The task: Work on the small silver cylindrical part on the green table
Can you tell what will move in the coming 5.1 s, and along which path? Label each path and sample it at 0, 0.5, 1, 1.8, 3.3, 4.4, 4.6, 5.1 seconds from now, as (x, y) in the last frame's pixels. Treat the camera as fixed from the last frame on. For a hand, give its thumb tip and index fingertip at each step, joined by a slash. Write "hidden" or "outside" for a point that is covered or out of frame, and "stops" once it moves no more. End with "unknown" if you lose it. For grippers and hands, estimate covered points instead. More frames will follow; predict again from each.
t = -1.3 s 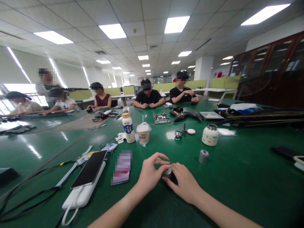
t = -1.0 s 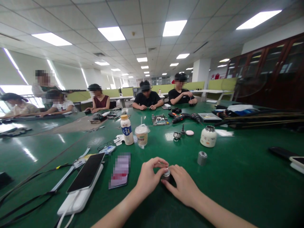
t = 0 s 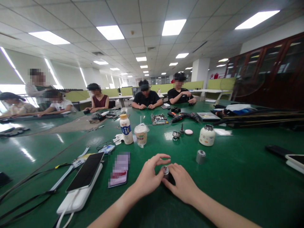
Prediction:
left hand: (163, 169)/(169, 158) (165, 166)/(163, 156) (158, 166)/(158, 160) (162, 170)/(168, 158) (155, 165)/(153, 154) (164, 169)/(172, 159) (164, 171)/(173, 158) (163, 172)/(168, 155)

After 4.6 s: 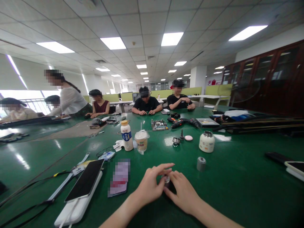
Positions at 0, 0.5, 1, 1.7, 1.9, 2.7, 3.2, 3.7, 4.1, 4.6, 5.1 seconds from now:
left hand: (164, 179)/(173, 165) (163, 180)/(169, 162) (165, 176)/(165, 161) (161, 167)/(155, 156) (154, 169)/(152, 160) (165, 173)/(162, 165) (164, 177)/(165, 164) (163, 179)/(166, 163) (166, 175)/(164, 161) (156, 173)/(155, 162) (168, 176)/(165, 167)

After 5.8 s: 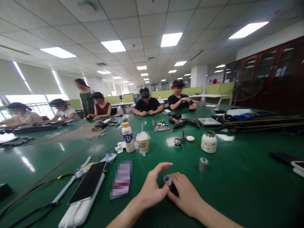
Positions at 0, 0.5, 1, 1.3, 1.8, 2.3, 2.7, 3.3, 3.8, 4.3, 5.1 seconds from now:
left hand: (167, 183)/(172, 165) (159, 168)/(157, 156) (159, 173)/(157, 163) (168, 176)/(165, 166) (169, 178)/(168, 170) (167, 179)/(169, 166) (168, 179)/(168, 165) (157, 175)/(155, 163) (169, 176)/(165, 164) (167, 180)/(169, 166) (170, 179)/(170, 168)

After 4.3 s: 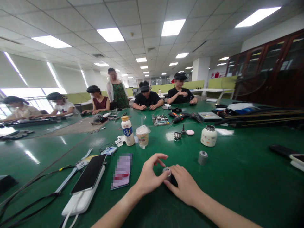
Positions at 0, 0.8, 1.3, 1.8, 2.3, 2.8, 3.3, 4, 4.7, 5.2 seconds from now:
left hand: (166, 172)/(168, 158) (169, 171)/(170, 161) (157, 165)/(156, 160) (161, 162)/(158, 157) (167, 169)/(165, 164) (166, 171)/(167, 162) (167, 171)/(167, 163) (156, 162)/(154, 156) (170, 171)/(167, 164) (168, 171)/(170, 162)

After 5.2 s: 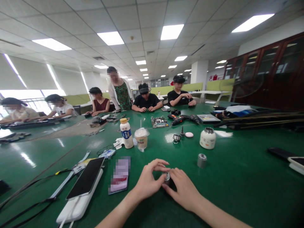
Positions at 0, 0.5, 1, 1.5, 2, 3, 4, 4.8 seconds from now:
left hand: (167, 175)/(168, 165) (169, 178)/(170, 165) (168, 173)/(167, 162) (154, 165)/(153, 160) (158, 167)/(154, 163) (165, 175)/(166, 166) (155, 170)/(154, 158) (167, 173)/(165, 164)

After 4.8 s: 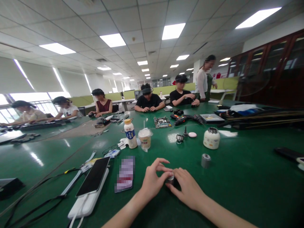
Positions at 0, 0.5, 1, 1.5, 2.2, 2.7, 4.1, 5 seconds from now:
left hand: (171, 172)/(169, 164) (169, 175)/(169, 159) (168, 175)/(170, 159) (168, 177)/(171, 160) (159, 169)/(158, 157) (168, 169)/(163, 162) (170, 173)/(168, 165) (166, 169)/(164, 165)

